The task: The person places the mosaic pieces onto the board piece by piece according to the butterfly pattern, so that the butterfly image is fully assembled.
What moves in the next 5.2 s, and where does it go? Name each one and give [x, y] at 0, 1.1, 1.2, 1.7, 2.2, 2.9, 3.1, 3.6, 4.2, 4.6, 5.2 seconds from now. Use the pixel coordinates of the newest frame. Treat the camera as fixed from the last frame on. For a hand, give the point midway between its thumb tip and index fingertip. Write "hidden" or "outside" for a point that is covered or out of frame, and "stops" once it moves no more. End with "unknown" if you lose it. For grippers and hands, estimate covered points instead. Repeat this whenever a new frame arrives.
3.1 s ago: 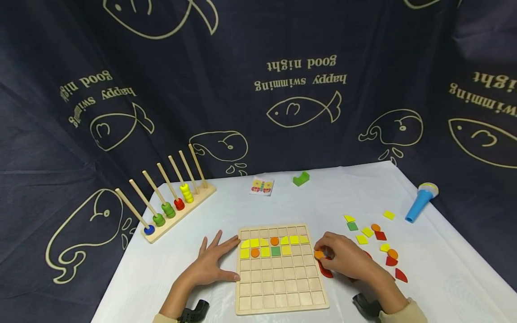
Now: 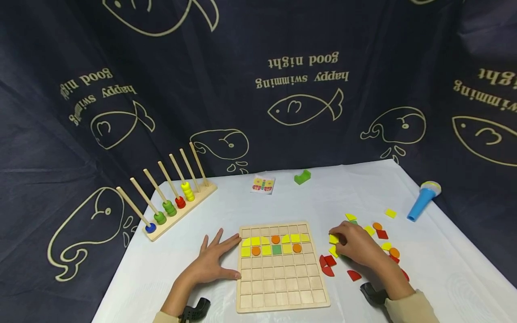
yellow square tile: [334, 239] [308, 248] [308, 248] [317, 245] stops
wooden grid board: [279, 265] [279, 265] [279, 265] [279, 265] [288, 264] stops
yellow quarter-circle tile: [351, 216] [351, 216] [351, 216] [351, 216] [351, 216] [351, 216] [351, 216] [351, 216] [347, 227] [351, 229] [338, 232]
right hand: [334, 242] [310, 250] [310, 249] [331, 247] [336, 252] [338, 249] [343, 248] [358, 226] [343, 232] [350, 233] [338, 235]

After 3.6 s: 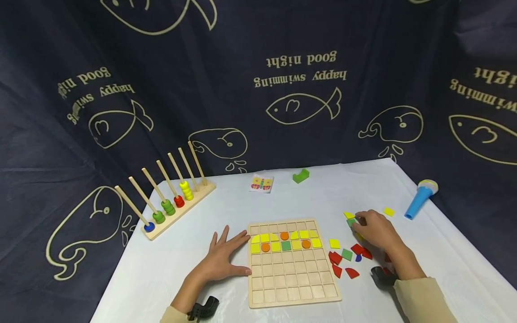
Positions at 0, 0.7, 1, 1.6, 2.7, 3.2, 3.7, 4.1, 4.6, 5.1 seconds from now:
yellow quarter-circle tile: [349, 214] [345, 226] [349, 227] [336, 230] [278, 247] [261, 258] [256, 259] stops
right hand: [356, 224] [341, 230] [348, 231] [336, 234] [278, 251] [260, 261] [254, 262] [259, 258] [288, 245] [326, 242]

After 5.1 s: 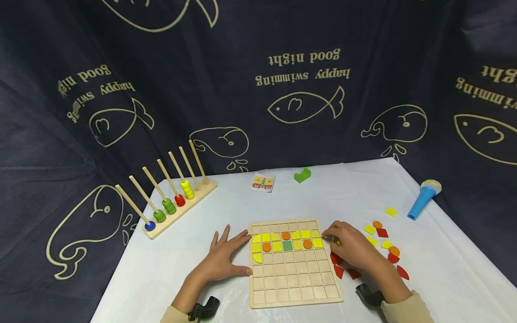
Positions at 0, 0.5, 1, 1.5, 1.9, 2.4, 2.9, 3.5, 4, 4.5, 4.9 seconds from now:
yellow square tile: [337, 242] [335, 243] [319, 242] [295, 247] [277, 253] [267, 259] stops
right hand: [328, 242] [335, 246] [319, 245] [296, 249] [278, 254] [267, 261] [279, 258] [307, 251] [333, 245] [362, 240] [369, 236]

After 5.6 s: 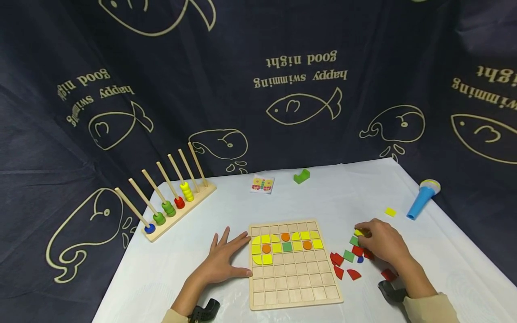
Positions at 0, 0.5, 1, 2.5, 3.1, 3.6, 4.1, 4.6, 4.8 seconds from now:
yellow square tile: [358, 232] [336, 236] [313, 242] [278, 259] stops
right hand: [359, 237] [336, 238] [313, 245] [279, 260] [283, 260] [305, 255] [327, 251] [352, 252] [359, 253]

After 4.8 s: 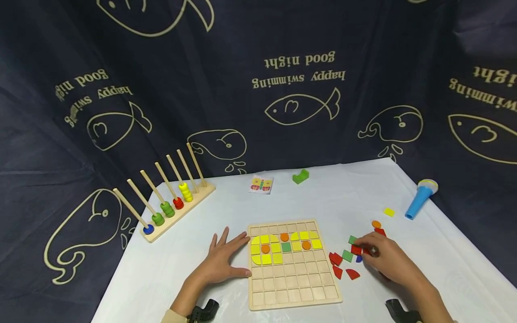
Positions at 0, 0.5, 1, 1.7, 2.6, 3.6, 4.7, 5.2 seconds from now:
green square tile: [347, 256] [347, 255] [345, 253] [344, 251] [313, 249] [287, 258] stops
red square tile: [356, 250] [353, 252] [349, 248] [346, 240] stops
right hand: [358, 252] [348, 257] [347, 256] [345, 257] [315, 252] [290, 261] [331, 244] [352, 235]

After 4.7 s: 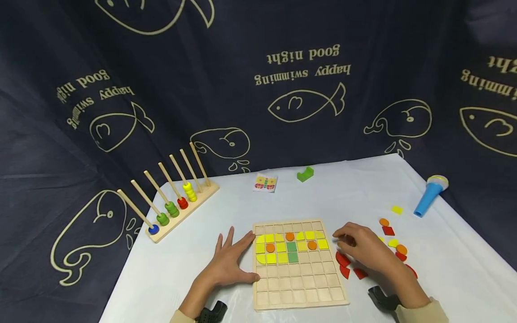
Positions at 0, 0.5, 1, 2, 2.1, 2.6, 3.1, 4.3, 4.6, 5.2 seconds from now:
yellow square tile: [382, 240] [379, 240] [376, 240] [365, 239] [360, 239] [332, 245] [310, 253] [303, 257] stops
right hand: [337, 243] [359, 235] [369, 243] [362, 242] [357, 242] [331, 248] [310, 256] [314, 248] [330, 233] [376, 212]

